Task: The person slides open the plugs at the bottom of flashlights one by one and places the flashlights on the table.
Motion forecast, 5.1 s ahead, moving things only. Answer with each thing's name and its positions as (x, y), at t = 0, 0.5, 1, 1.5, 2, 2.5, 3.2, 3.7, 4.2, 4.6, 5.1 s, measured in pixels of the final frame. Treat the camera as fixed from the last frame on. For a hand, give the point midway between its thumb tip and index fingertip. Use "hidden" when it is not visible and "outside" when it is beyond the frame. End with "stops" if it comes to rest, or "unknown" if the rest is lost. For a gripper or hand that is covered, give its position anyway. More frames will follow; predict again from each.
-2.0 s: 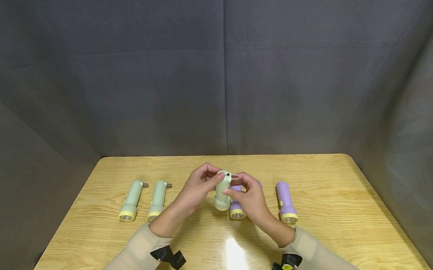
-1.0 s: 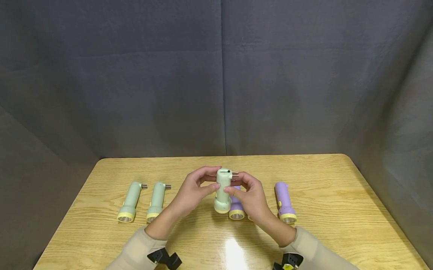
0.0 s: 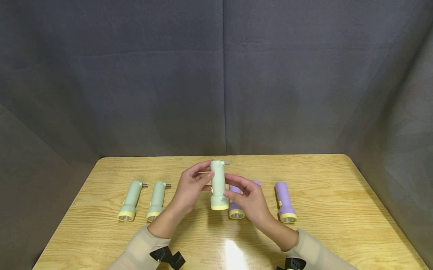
pale green flashlight: (219, 185) (217, 183) (220, 182) (218, 185) (208, 190) (199, 196) (192, 202) (189, 202) (187, 203) stops
left hand: (214, 166) (213, 164) (216, 168) (214, 171) (205, 176) (196, 182) (191, 188) (188, 188) (186, 189) stops
right hand: (225, 182) (221, 189) (224, 187) (221, 188) (212, 192) (202, 196) (196, 201) (193, 203) (191, 203) stops

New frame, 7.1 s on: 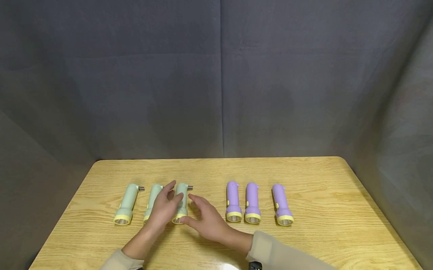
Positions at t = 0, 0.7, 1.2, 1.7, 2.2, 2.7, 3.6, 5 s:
left hand: (181, 184) (193, 181) (204, 180) (216, 181) (222, 183) stops
right hand: (188, 201) (205, 203) (221, 201) (228, 201) (226, 202) (229, 198) (228, 196) (225, 196)

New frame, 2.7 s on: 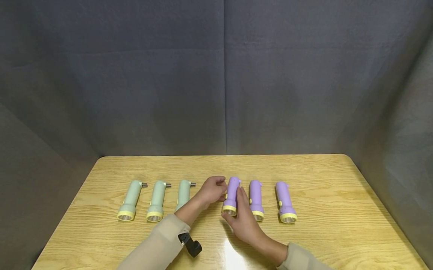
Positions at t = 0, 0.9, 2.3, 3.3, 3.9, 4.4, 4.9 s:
purple flashlight: (231, 197) (230, 195) (228, 195) (229, 191) (228, 188) (230, 188) (231, 190)
right hand: (231, 195) (231, 194) (228, 193) (229, 191) (230, 188) (237, 179) (237, 176)

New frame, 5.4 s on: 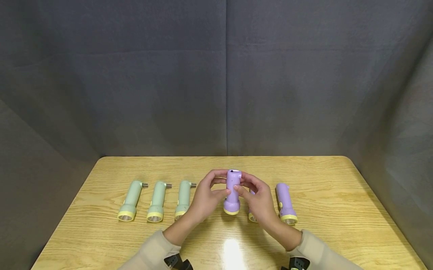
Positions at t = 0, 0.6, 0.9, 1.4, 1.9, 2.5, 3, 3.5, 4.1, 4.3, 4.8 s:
right hand: (236, 178) (235, 180) (235, 181) (236, 182) (236, 186) (234, 187) stops

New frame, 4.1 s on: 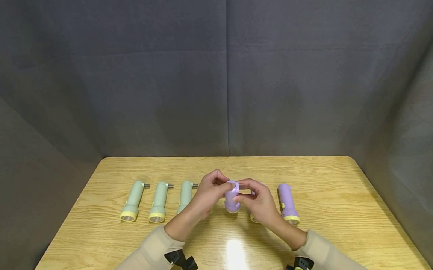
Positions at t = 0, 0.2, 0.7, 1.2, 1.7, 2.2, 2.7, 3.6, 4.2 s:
left hand: (232, 181) (232, 181) (232, 181) (232, 178) (232, 176) (231, 177) (232, 178) (230, 176) (228, 171)

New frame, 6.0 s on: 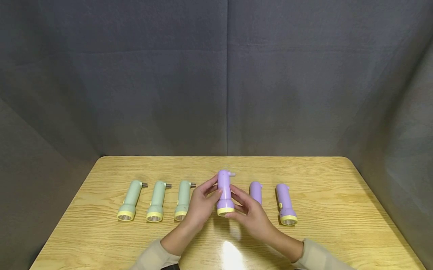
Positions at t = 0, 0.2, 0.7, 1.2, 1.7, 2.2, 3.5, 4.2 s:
purple flashlight: (225, 193) (222, 196) (218, 202) (216, 204) stops
left hand: (221, 180) (218, 182) (214, 189) (213, 190) (212, 190) stops
right hand: (228, 195) (225, 198) (221, 203) (218, 203) stops

